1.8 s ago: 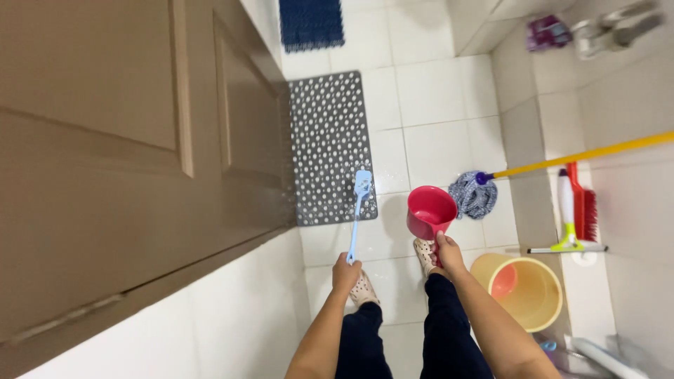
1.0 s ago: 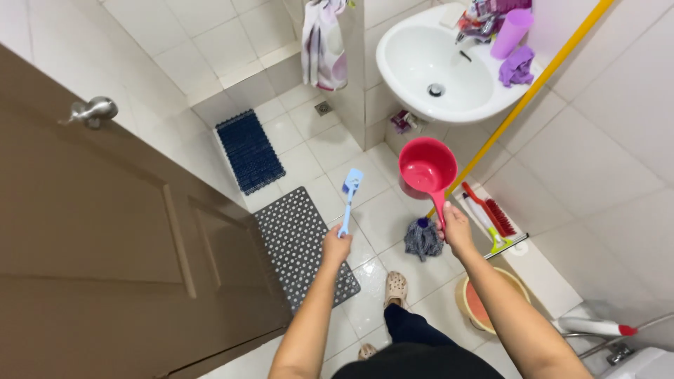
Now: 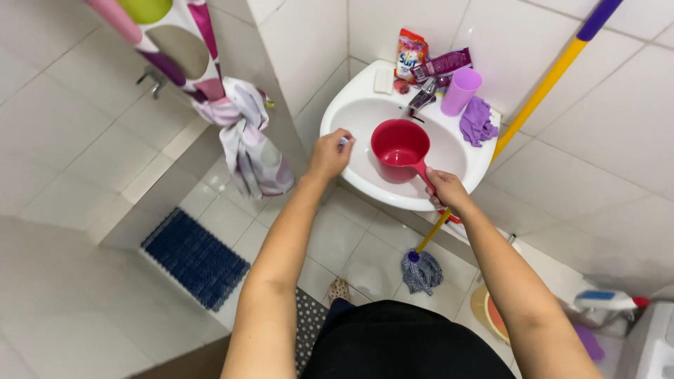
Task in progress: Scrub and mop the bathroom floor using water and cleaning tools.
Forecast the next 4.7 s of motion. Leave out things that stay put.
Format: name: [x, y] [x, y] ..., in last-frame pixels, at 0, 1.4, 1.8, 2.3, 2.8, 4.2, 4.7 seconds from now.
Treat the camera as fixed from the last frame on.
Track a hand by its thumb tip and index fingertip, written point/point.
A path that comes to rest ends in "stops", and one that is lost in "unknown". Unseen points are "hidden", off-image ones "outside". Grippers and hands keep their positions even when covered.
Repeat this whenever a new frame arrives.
red plastic water dipper: [400, 149] [415, 89] stops
light blue long-handled scrub brush: [344, 141] [294, 157] hidden hidden hidden hidden hidden
white soap bar: [383, 80] [383, 80] [383, 80] [381, 87] [405, 141] [400, 124] [397, 126]
left hand: [350, 138]/[348, 135] [384, 102]/[381, 103] [398, 98]/[392, 97] [383, 108]/[383, 107] [404, 121]/[404, 123] [400, 109]/[397, 112] [397, 108]/[394, 111]
right hand: [427, 168]/[430, 188] [403, 99]/[399, 103] [388, 116]/[385, 114] [383, 77]/[383, 64] [401, 119]/[405, 112] [406, 103]/[396, 109] [396, 113]/[395, 117]

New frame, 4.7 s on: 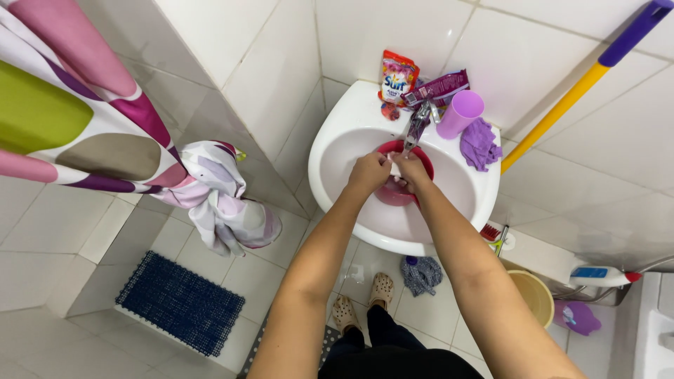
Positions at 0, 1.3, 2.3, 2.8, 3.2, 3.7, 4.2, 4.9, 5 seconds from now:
white soap bar: [395, 165] [372, 112] [372, 112] [383, 124] [394, 181] [384, 168] [387, 167] [392, 174] [393, 172]
left hand: [389, 160]/[386, 162] [390, 158]/[387, 158] [388, 157]/[385, 157] [383, 171]/[382, 166] [386, 171]/[386, 167] [383, 173]/[382, 171] [380, 176]/[379, 175] [384, 172]/[382, 172] [385, 171]/[382, 171]
right hand: [391, 153]/[391, 156] [386, 150]/[389, 154] [379, 163]/[377, 157] [379, 141]/[379, 125] [383, 170]/[393, 165] [381, 163]/[382, 158] [387, 158]/[388, 158] [389, 163]/[389, 165] [390, 167]/[392, 164]

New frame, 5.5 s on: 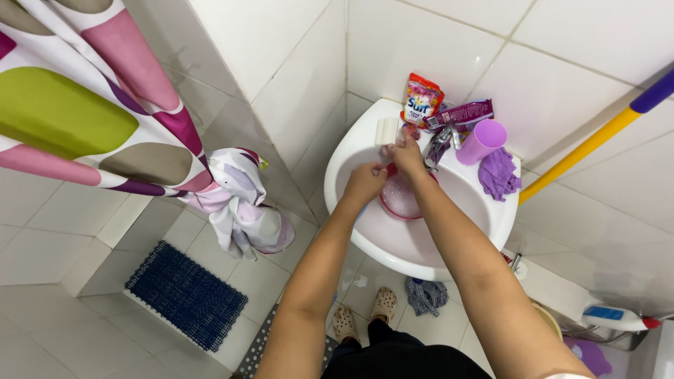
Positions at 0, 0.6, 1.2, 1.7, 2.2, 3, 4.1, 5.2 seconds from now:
red plastic water dipper: [401, 194] [401, 194] [401, 194] [370, 199] [314, 237] outside outside outside
light blue long-handled scrub brush: [361, 212] hidden hidden [307, 261] [293, 274] [349, 340] [462, 350] outside
chrome faucet handle: [454, 138] [454, 138] [434, 133] [407, 126] [407, 126] [407, 126] [407, 126] hidden
left hand: [385, 171]/[384, 169] [389, 174]/[388, 172] [379, 178]/[377, 176] [339, 199]/[338, 193] [292, 252]/[300, 230] [352, 308]/[369, 292] [413, 360]/[420, 358] outside
right hand: [390, 146]/[403, 128] [405, 153]/[405, 153] [435, 141]/[440, 138] [405, 198]/[422, 194] [359, 244]/[360, 239] outside outside outside

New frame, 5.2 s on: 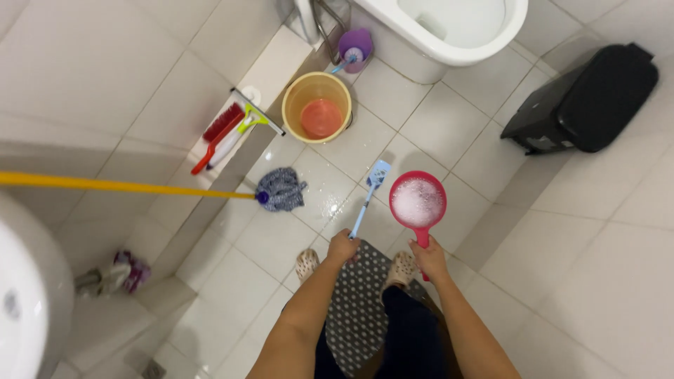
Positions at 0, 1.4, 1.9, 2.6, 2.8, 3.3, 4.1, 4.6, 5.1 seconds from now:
red plastic water dipper: [417, 202] [402, 163] [415, 145] [408, 120] [403, 109] [387, 111] [348, 135] [347, 137] [328, 141]
light blue long-handled scrub brush: [366, 202] [365, 168] [374, 164] [387, 149] [388, 136] [371, 150] [298, 147] [333, 144] [337, 170]
yellow plastic bucket: [317, 107] [317, 107] [317, 107] [317, 107] [317, 107] [317, 107] [316, 114] [407, 122] [407, 122]
left hand: [356, 236]/[354, 236] [361, 191]/[360, 181] [373, 188]/[367, 194] [384, 163]/[379, 160] [387, 146]/[383, 144] [368, 172]/[363, 171] [310, 167]/[302, 166] [340, 165]/[336, 167] [342, 178]/[337, 177]
right hand: [409, 240]/[415, 243] [394, 188]/[398, 191] [408, 173]/[412, 178] [406, 147]/[412, 147] [401, 136]/[407, 137] [388, 137]/[392, 139] [356, 161]/[362, 161] [356, 162]/[362, 163] [337, 163]/[340, 165]

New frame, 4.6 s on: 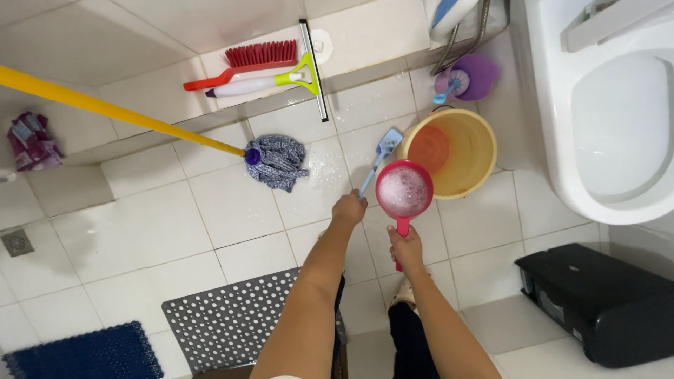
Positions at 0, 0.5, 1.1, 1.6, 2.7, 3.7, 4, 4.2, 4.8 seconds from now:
red plastic water dipper: [404, 192] [378, 177] [337, 179] [299, 235] [222, 369] outside outside outside outside
light blue long-handled scrub brush: [375, 166] [356, 196] [313, 186] [295, 233] outside outside outside outside outside
left hand: [364, 200]/[357, 195] [354, 211]/[349, 203] [311, 224]/[307, 217] [297, 263]/[293, 259] outside outside outside outside outside
right hand: [388, 226]/[394, 232] [363, 206]/[364, 211] [333, 217]/[339, 221] [309, 281]/[319, 283] outside outside outside outside outside

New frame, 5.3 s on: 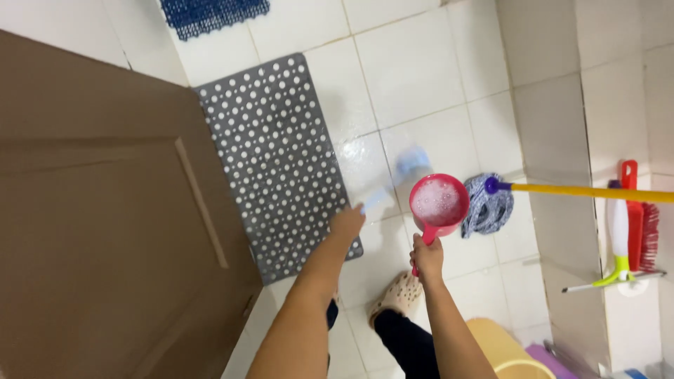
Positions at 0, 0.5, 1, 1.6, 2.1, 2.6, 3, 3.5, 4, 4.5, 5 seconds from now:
red plastic water dipper: [438, 205] [515, 162] [574, 121] [555, 91] [478, 86] [464, 104] [512, 102] [540, 112] [471, 139] [442, 170] [401, 152]
light blue long-handled scrub brush: [384, 189] [441, 131] [500, 63] [464, 73] [399, 113] [387, 99] [457, 82] [477, 10] [382, 142] [396, 191] [314, 159]
left hand: [362, 215]/[360, 204] [420, 174]/[415, 166] [481, 111]/[476, 92] [436, 107]/[435, 93] [367, 128]/[371, 117] [357, 128]/[357, 113] [424, 104]/[426, 90] [456, 45]/[451, 36] [366, 171]/[368, 161] [387, 209]/[380, 217] [319, 190]/[315, 196]
right hand: [415, 233]/[421, 239] [488, 192]/[491, 199] [538, 148]/[539, 154] [526, 119]/[532, 120] [454, 114]/[456, 120] [451, 129]/[456, 134] [495, 129]/[496, 132] [517, 138]/[520, 142] [467, 167]/[467, 178] [439, 199]/[441, 207] [394, 181]/[397, 189]

